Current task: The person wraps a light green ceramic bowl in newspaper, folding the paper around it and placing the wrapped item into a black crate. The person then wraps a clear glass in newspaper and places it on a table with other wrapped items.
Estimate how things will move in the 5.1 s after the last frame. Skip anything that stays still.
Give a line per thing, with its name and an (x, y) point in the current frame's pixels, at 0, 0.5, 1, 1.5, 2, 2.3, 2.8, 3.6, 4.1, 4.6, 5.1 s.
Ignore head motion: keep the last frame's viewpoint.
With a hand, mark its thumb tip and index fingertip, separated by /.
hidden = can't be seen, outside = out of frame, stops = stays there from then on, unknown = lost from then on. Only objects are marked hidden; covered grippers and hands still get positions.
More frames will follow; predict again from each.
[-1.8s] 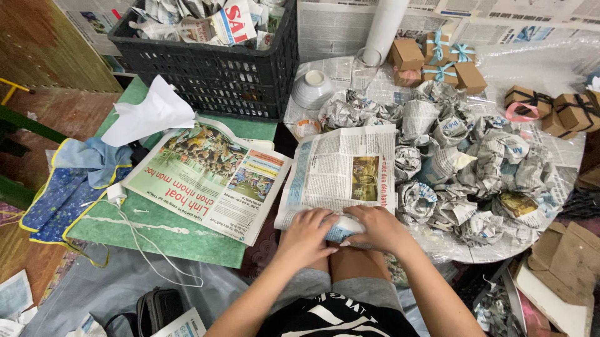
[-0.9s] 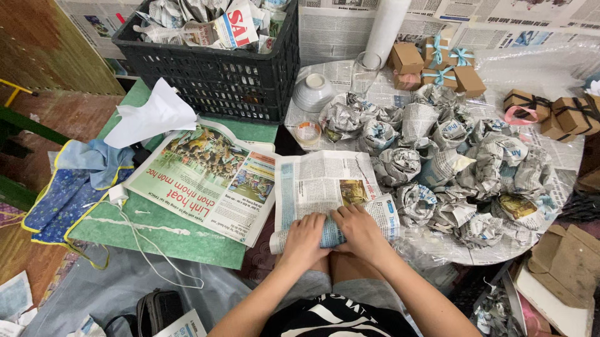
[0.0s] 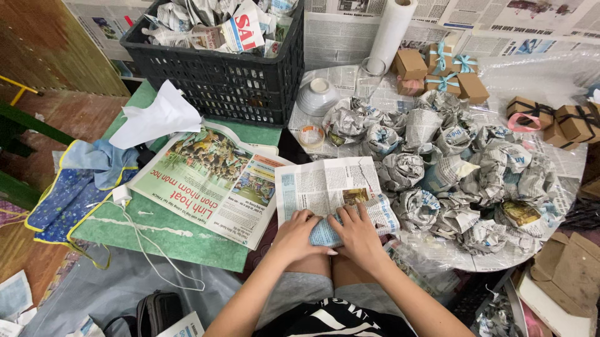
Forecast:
newspaper-wrapped glass: (328, 220) (331, 218) (333, 223) (334, 218) (333, 217) (331, 215) (333, 213) (332, 224) (331, 226) (337, 214) (339, 213)
left hand: (331, 253)/(317, 216) (325, 251)/(317, 209) (320, 261)/(318, 217) (322, 249)/(321, 217) (322, 240)/(319, 212) (325, 239)/(318, 210) (325, 241)/(319, 206) (321, 220)/(313, 205) (303, 197)/(297, 185) (315, 226)/(315, 221) (315, 233)/(311, 207)
right hand: (338, 250)/(330, 214) (338, 248)/(339, 214) (340, 258)/(339, 221) (337, 248)/(346, 215) (338, 246)/(340, 209) (335, 242)/(336, 207) (331, 241)/(331, 201) (343, 244)/(334, 210) (336, 250)/(328, 210) (327, 238)/(332, 200) (330, 239)/(328, 209)

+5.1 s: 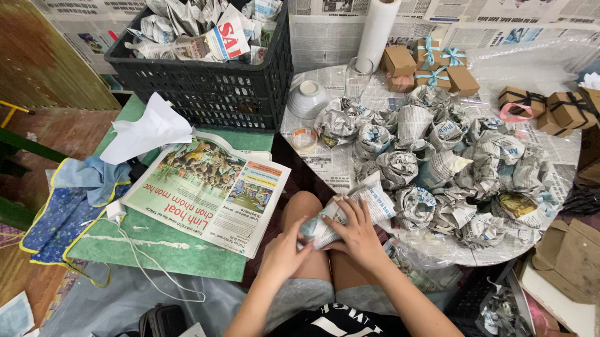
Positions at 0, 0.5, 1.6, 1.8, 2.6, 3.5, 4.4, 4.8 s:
newspaper-wrapped glass: (336, 220) (332, 228) (361, 207) (353, 210) (351, 215) (346, 212) (346, 214) (349, 216)
left hand: (312, 242)/(308, 216) (323, 248)/(314, 218) (352, 243)/(341, 204) (352, 238)/(339, 201) (350, 239)/(337, 204) (347, 237)/(334, 202) (350, 237)/(334, 202) (348, 242)/(336, 206)
right hand: (328, 247)/(324, 217) (334, 253)/(326, 227) (369, 211)/(373, 194) (365, 207)/(369, 187) (374, 195)/(378, 187) (337, 233)/(354, 212) (351, 220)/(358, 208) (348, 219)/(362, 218)

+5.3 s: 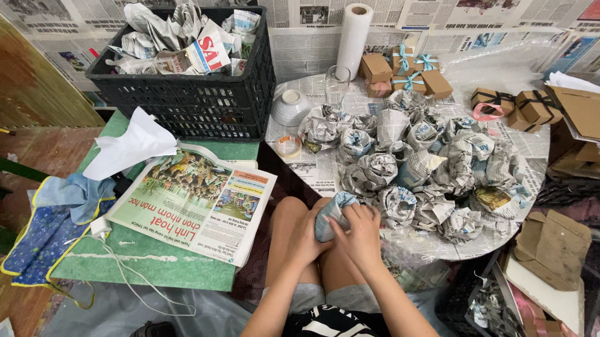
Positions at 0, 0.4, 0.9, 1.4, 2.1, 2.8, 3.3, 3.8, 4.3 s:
newspaper-wrapped glass: (333, 215) (338, 217) (342, 219) (348, 211) (329, 210) (324, 193) (312, 171) (329, 158) (333, 165)
left hand: (333, 241)/(322, 208) (332, 244)/(320, 210) (329, 241)/(324, 209) (329, 232)/(300, 198) (288, 199)/(296, 195) (281, 172)/(294, 169) (290, 158)/(285, 154) (338, 141)/(333, 136) (351, 145)/(348, 121)
right hand: (329, 220)/(343, 218) (340, 214)/(354, 213) (350, 208)/(359, 204) (381, 203)/(382, 202) (339, 221)/(356, 219) (332, 205)/(349, 202) (332, 176)/(345, 171) (334, 169)/(321, 167) (338, 166)/(321, 167)

